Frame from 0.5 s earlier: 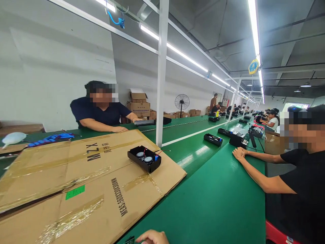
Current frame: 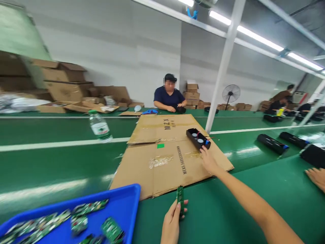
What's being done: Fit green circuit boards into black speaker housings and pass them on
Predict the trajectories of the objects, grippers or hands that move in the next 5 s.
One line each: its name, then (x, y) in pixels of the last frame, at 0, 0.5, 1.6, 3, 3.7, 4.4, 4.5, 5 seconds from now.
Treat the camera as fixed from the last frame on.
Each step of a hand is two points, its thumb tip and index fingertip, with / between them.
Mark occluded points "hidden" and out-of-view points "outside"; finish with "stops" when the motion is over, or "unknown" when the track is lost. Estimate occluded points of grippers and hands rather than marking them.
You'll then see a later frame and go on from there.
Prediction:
green circuit board: (180, 199) (177, 199) (179, 196) outside outside outside outside outside
black speaker housing with two drivers: (198, 140) (203, 152) (224, 205) outside stops
left hand: (184, 201)/(187, 199) (175, 197)/(182, 195) (179, 196)/(183, 195) outside/(225, 239) outside outside outside outside
right hand: (204, 160)/(201, 150) (206, 170)/(202, 160) (242, 216)/(229, 216) outside outside outside outside outside

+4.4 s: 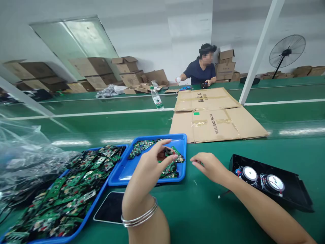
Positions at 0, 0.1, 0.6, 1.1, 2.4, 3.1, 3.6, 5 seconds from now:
green circuit board: (174, 155) (183, 158) (224, 174) (233, 181) (233, 181) (244, 192) (252, 165) (252, 168)
black speaker housing with two drivers: (268, 182) (268, 182) (268, 182) (268, 182) (268, 182) (263, 175) (266, 175) (261, 176)
left hand: (178, 155)/(173, 141) (189, 160)/(185, 144) (229, 180)/(233, 167) (239, 171)/(240, 166) (243, 179)/(245, 170) (252, 182)/(246, 179) (255, 162)/(250, 158) (259, 170)/(257, 163)
right hand: (194, 163)/(190, 163) (205, 180)/(202, 177) (239, 185)/(229, 179) (245, 179)/(238, 183) (239, 181)/(236, 184) (291, 180)/(283, 187) (265, 174)/(257, 176) (257, 174)/(254, 175)

